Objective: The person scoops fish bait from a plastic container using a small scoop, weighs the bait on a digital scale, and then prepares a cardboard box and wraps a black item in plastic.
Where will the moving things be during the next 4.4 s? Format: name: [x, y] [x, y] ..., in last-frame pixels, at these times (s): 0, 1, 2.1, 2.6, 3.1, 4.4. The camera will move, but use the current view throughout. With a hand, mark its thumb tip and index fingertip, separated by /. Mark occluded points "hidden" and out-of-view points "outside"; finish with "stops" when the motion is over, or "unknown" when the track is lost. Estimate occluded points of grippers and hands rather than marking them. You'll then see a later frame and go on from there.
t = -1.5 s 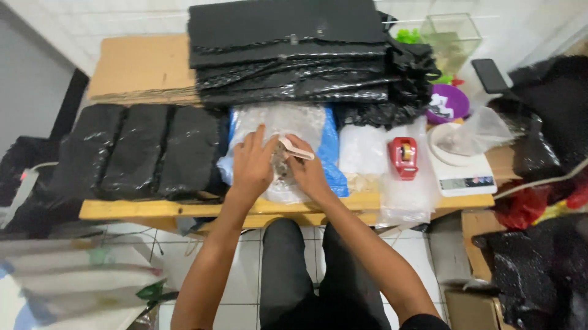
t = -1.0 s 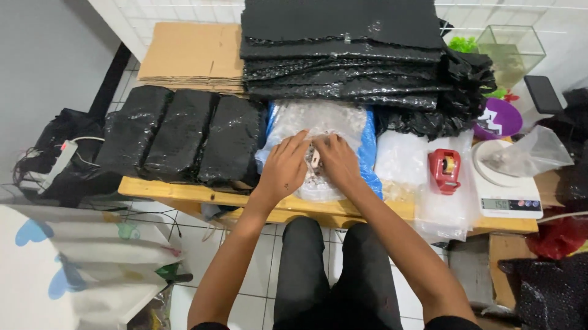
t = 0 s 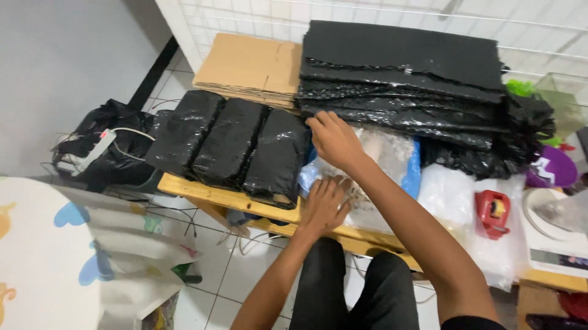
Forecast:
brown cardboard box: [253, 62] [249, 63] [268, 79] [427, 209] [445, 214] [429, 214]
left hand: [354, 201]/[343, 192] [342, 200]/[340, 188] [346, 202]/[343, 192] [333, 197]/[332, 189] [416, 217]/[416, 177] [400, 194]/[394, 161]
right hand: [317, 133]/[311, 126] [280, 94]/[278, 90] [321, 17]/outside [502, 86]/[478, 82] [482, 126]/[469, 124] [460, 175]/[433, 163]

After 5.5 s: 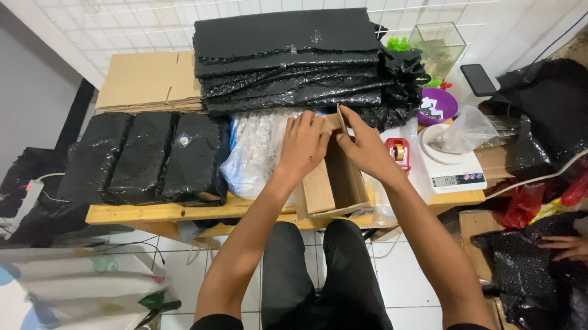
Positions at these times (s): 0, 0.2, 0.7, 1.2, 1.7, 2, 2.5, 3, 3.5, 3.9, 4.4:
left hand: [325, 134]/[321, 127] [322, 121]/[320, 121] [318, 117]/[321, 111] [326, 134]/[331, 126] [326, 139]/[334, 131] [324, 136]/[334, 129] [328, 139]/[330, 133] [327, 181]/[327, 174] [339, 216]/[328, 200] [330, 202]/[326, 201] [325, 192]/[321, 168]
right hand: [341, 136]/[341, 103] [345, 140]/[336, 111] [321, 153]/[317, 129] [334, 151]/[332, 136] [320, 186]/[337, 143] [333, 182]/[342, 150] [346, 193]/[342, 163] [345, 189]/[341, 175] [347, 190]/[339, 174] [354, 189]/[340, 170] [340, 176]/[347, 145]

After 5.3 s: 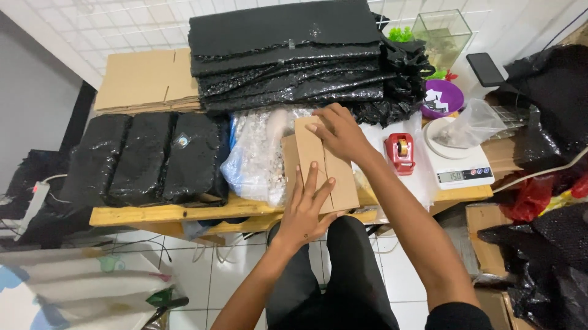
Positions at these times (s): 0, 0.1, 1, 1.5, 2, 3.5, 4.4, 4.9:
brown cardboard box: [322, 167] [320, 168] [334, 176] [330, 138] [310, 160] [313, 162] [313, 165] [318, 168]
left hand: [344, 212]/[336, 179] [344, 212]/[336, 179] [333, 189]/[313, 151] [297, 199]/[299, 157] [292, 166]/[273, 140] [294, 174]/[285, 165] [331, 209]/[311, 174] [325, 219]/[312, 213]
right hand: [310, 128]/[313, 112] [309, 128]/[313, 117] [349, 131]/[353, 117] [387, 163]/[387, 143] [339, 198]/[338, 159] [331, 165]/[340, 151] [324, 153]/[325, 116] [333, 138]/[328, 122]

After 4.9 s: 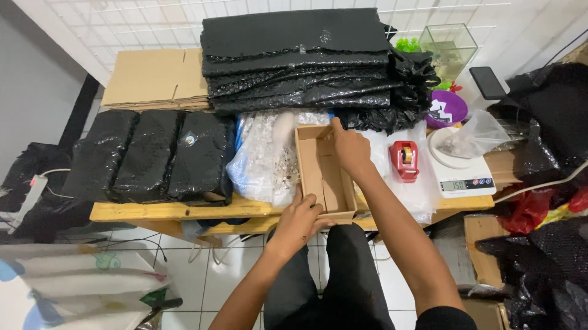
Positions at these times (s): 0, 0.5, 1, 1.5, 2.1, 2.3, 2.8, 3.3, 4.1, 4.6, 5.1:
brown cardboard box: [324, 171] [327, 171] [327, 173] [325, 173] [338, 163] [340, 156] [340, 149] [340, 160] [347, 168] [344, 186] [344, 186]
black plastic carrier bag: hidden hidden hidden hidden [412, 73] [405, 68] [398, 66] [413, 52] [432, 28] [353, 127] [341, 161]
left hand: [330, 222]/[318, 215] [328, 219]/[315, 216] [329, 220]/[313, 215] [340, 220]/[321, 180] [328, 196]/[321, 178] [329, 195]/[325, 181] [328, 195]/[326, 185] [326, 196]/[326, 189] [330, 197]/[330, 188] [291, 156]/[269, 126] [284, 165]/[261, 137]
right hand: [340, 142]/[336, 126] [346, 147]/[340, 130] [346, 146]/[340, 130] [334, 141]/[346, 120] [414, 79]/[415, 76] [423, 57]/[417, 57] [408, 70]/[403, 65] [431, 39]/[429, 37] outside [402, 82]/[397, 66] [419, 100]/[419, 89]

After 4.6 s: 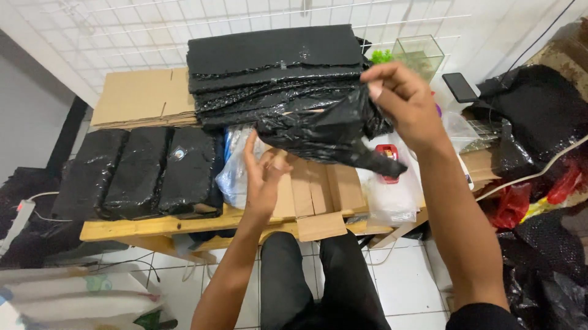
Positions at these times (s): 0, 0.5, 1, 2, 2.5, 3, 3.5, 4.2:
black plastic carrier bag: [329, 131] [323, 165] [343, 183] [333, 184] [328, 184] [333, 179] [331, 177] [337, 163]
left hand: [274, 162]/[253, 136] [269, 172]/[247, 147] [295, 182]/[287, 189] [294, 184]/[283, 159] [288, 182]/[274, 152] [287, 180]/[272, 150] [294, 184]/[271, 150] [287, 191]/[277, 172]
right hand: [369, 88]/[363, 74] [389, 104]/[388, 95] [388, 118]/[386, 110] [393, 127]/[394, 117] [381, 161]/[376, 130] [397, 137]/[401, 121] [378, 184]/[405, 137] [375, 184]/[369, 156]

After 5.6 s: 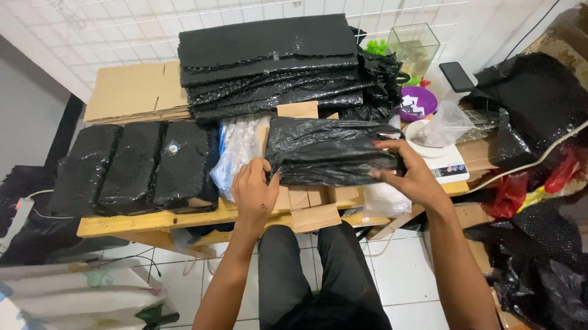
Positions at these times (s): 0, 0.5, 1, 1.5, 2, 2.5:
black plastic carrier bag: [331, 151] [331, 149] [338, 156] [340, 153] [343, 161] [337, 158]
left hand: [271, 173]/[268, 171] [267, 175]/[286, 162] [323, 198]/[307, 175] [323, 188]/[324, 174] [315, 197]/[322, 167] [326, 194]/[319, 150]
right hand: [377, 172]/[377, 144] [411, 157]/[400, 141] [407, 152]/[409, 131] [354, 167]/[357, 147] [356, 175]/[354, 162] [342, 173]/[344, 136]

